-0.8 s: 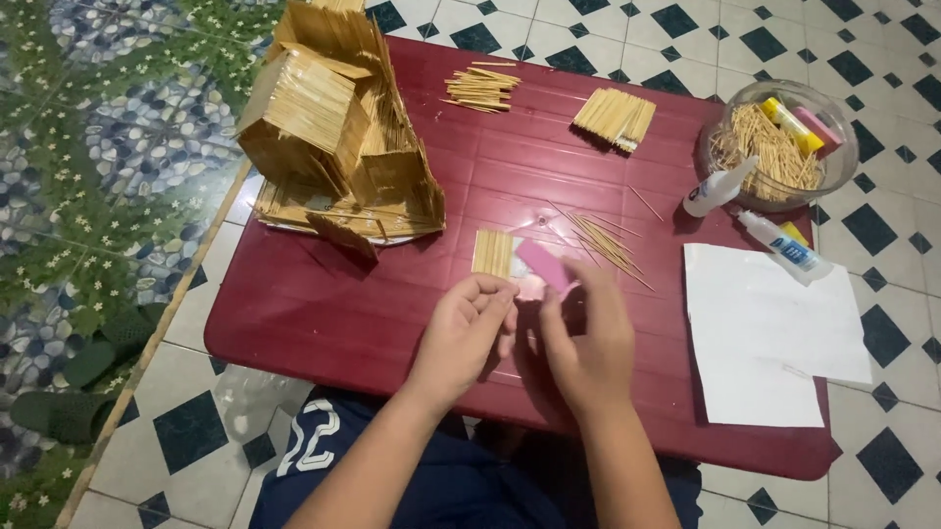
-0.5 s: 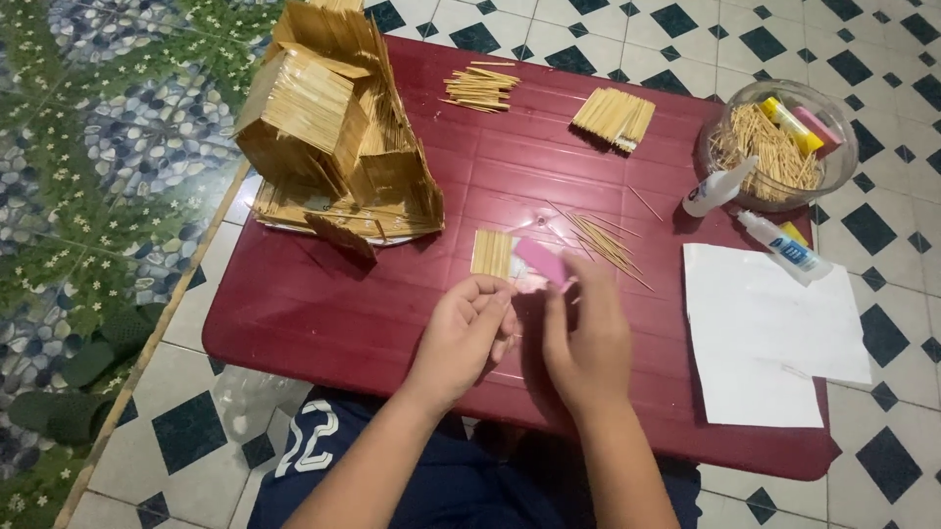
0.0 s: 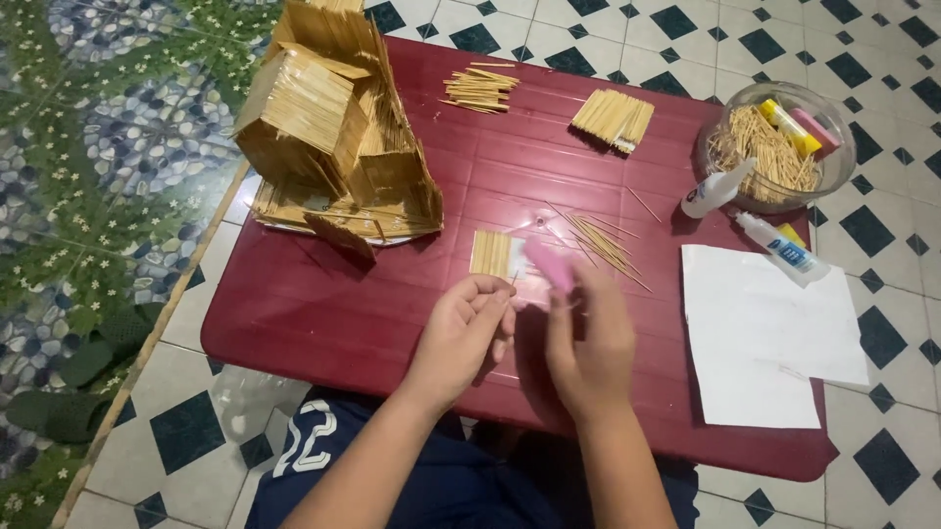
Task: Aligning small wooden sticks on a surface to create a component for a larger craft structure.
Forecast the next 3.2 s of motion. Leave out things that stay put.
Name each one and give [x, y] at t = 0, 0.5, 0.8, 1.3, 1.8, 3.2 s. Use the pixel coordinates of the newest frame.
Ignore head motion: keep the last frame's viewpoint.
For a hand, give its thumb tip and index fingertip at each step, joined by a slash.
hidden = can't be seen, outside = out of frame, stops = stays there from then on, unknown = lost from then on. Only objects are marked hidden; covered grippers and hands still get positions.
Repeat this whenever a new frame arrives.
pink rectangular block: [550, 266] [529, 266] [523, 271] [547, 259] [520, 271] [589, 289]
right hand: [553, 289]/[567, 256] [547, 295]/[548, 257] [542, 295]/[546, 260] [556, 289]/[564, 255] [541, 294]/[546, 259] [597, 361]/[616, 347]

